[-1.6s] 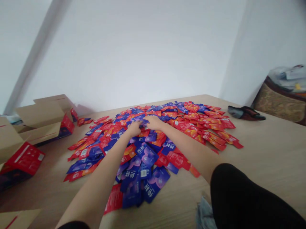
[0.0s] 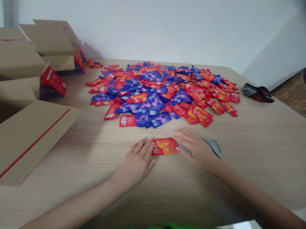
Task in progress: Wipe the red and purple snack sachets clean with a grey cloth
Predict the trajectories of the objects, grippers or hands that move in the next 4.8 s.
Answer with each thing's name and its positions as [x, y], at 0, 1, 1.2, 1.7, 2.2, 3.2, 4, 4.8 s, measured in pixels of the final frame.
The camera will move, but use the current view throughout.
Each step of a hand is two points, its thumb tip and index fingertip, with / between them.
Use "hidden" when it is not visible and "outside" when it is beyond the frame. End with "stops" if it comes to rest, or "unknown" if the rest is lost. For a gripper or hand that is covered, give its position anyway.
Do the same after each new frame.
grey cloth: [210, 148] [175, 137] [182, 138] [183, 141] [170, 144] [169, 139] [190, 137] [194, 138]
red snack sachet: [164, 146] [164, 148] [168, 148] [167, 148] [168, 145] [163, 145] [171, 142] [172, 147]
left hand: [154, 161]/[155, 147] [148, 163]/[156, 150] [150, 163]/[155, 149] [150, 162]/[155, 149] [151, 162]/[155, 149] [152, 161]/[156, 148] [164, 150]/[161, 136] [156, 163]/[162, 151]
right hand: [178, 151]/[173, 141] [172, 146]/[168, 136] [184, 141]/[178, 130] [180, 143]/[177, 138] [163, 153]/[160, 144] [171, 144]/[163, 135] [181, 138]/[178, 130] [195, 140]/[191, 130]

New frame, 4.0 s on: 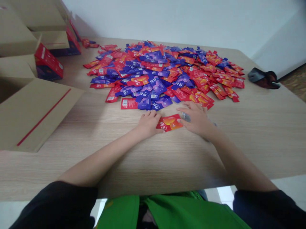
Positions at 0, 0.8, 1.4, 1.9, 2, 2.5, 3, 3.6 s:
grey cloth: [189, 118] [193, 120] [174, 123] [171, 126] [175, 125] [164, 128] [168, 124] [173, 123]
red snack sachet: [170, 123] [171, 128] [164, 130] [161, 132] [163, 130] [171, 126] [163, 132] [163, 129]
left hand: [163, 130]/[161, 118] [155, 141]/[161, 131] [156, 142]/[160, 133] [156, 144]/[158, 132] [156, 144]/[158, 132] [156, 142]/[157, 135] [154, 142]/[158, 133] [154, 141]/[158, 131]
right hand: [179, 120]/[178, 113] [193, 122]/[190, 113] [170, 130]/[165, 123] [166, 130]/[159, 123] [173, 130]/[165, 123] [164, 133]/[156, 129] [170, 129]/[162, 125] [179, 131]/[170, 124]

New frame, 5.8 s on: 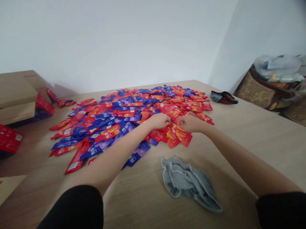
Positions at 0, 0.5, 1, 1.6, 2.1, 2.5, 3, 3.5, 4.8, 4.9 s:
grey cloth: [189, 182] [189, 182] [189, 182] [189, 182] [135, 176] [161, 173] [151, 180] [148, 181] [167, 170] [171, 165]
red snack sachet: [176, 130] [185, 132] [167, 132] [142, 191] [136, 196] [136, 192] [137, 195] [136, 195] [141, 181] [143, 181]
left hand: [167, 123]/[169, 124] [182, 140]/[186, 132] [159, 136]/[167, 131] [127, 226]/[130, 194] outside/[129, 200] [120, 228]/[129, 197] [121, 228]/[129, 197] [123, 227]/[129, 196] [121, 226]/[130, 195] [120, 226]/[130, 195]
right hand: [181, 127]/[179, 126] [189, 139]/[187, 136] [182, 138]/[169, 131] [164, 190]/[156, 175] [130, 190]/[126, 180] [153, 185]/[148, 174] [133, 192]/[133, 191] [131, 187]/[128, 183] [158, 180]/[149, 177] [162, 171]/[156, 168]

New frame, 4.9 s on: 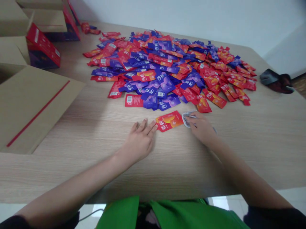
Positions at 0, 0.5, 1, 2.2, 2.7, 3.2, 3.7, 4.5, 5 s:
grey cloth: [192, 121] [180, 119] [179, 119] [181, 116] [192, 125] [188, 131] [179, 136] [222, 135] [222, 135]
red snack sachet: [169, 122] [166, 122] [165, 122] [170, 133] [173, 133] [171, 132] [171, 129] [174, 130] [170, 29]
left hand: [150, 139]/[157, 127] [150, 139]/[157, 127] [150, 139]/[157, 127] [157, 145]/[160, 133] [156, 144]/[160, 132] [156, 144]/[160, 133] [155, 144]/[160, 133] [166, 133]/[166, 124] [161, 38]/[170, 34]
right hand: [188, 120]/[180, 117] [178, 120]/[170, 118] [177, 122]/[169, 119] [180, 117]/[172, 116] [190, 124]/[185, 125] [186, 131]/[181, 133] [172, 138]/[167, 140] [186, 125]/[183, 116] [175, 40]/[167, 38]

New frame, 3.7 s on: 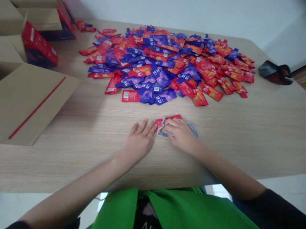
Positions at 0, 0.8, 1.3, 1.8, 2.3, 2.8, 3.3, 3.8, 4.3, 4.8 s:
grey cloth: [175, 128] [217, 126] [217, 126] [217, 126] [217, 126] [217, 126] [217, 126] [217, 126] [179, 112] [184, 119]
red snack sachet: [168, 123] [170, 123] [164, 22] [162, 35] hidden hidden hidden hidden hidden hidden
red snack sachet: [199, 98] [199, 98] [199, 98] [199, 98] [199, 98] [204, 87] [196, 82] [169, 126] [165, 127] [165, 126]
left hand: [152, 137]/[157, 126] [163, 126]/[162, 118] [154, 31]/[164, 27] unknown
right hand: [169, 131]/[163, 133] [181, 118]/[179, 109] [169, 33]/[161, 32] [168, 37]/[162, 39] [204, 86]/[204, 90] [207, 96]/[202, 94] [205, 95]/[190, 86] [184, 133]/[179, 122] [180, 122]/[175, 111] [182, 126]/[178, 116]

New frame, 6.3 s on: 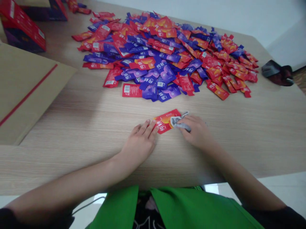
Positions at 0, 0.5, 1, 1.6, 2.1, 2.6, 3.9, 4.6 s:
grey cloth: [183, 123] [186, 119] [197, 117] [172, 108] [182, 110] [175, 113] [213, 108] [213, 108]
red snack sachet: [167, 122] [166, 119] [170, 118] [163, 118] [166, 117] [164, 118] [168, 113] [165, 15]
left hand: [152, 139]/[156, 128] [153, 137]/[157, 128] [162, 123]/[159, 114] [150, 131]/[153, 120] [149, 131]/[153, 120] [148, 131]/[153, 120] [159, 119]/[158, 109] [154, 15]/[159, 10]
right hand: [178, 126]/[175, 125] [182, 120]/[180, 118] [193, 118]/[192, 115] [168, 114]/[164, 109] [183, 114]/[177, 110] [175, 119]/[169, 118] [176, 114]/[174, 105] [171, 21]/[166, 19]

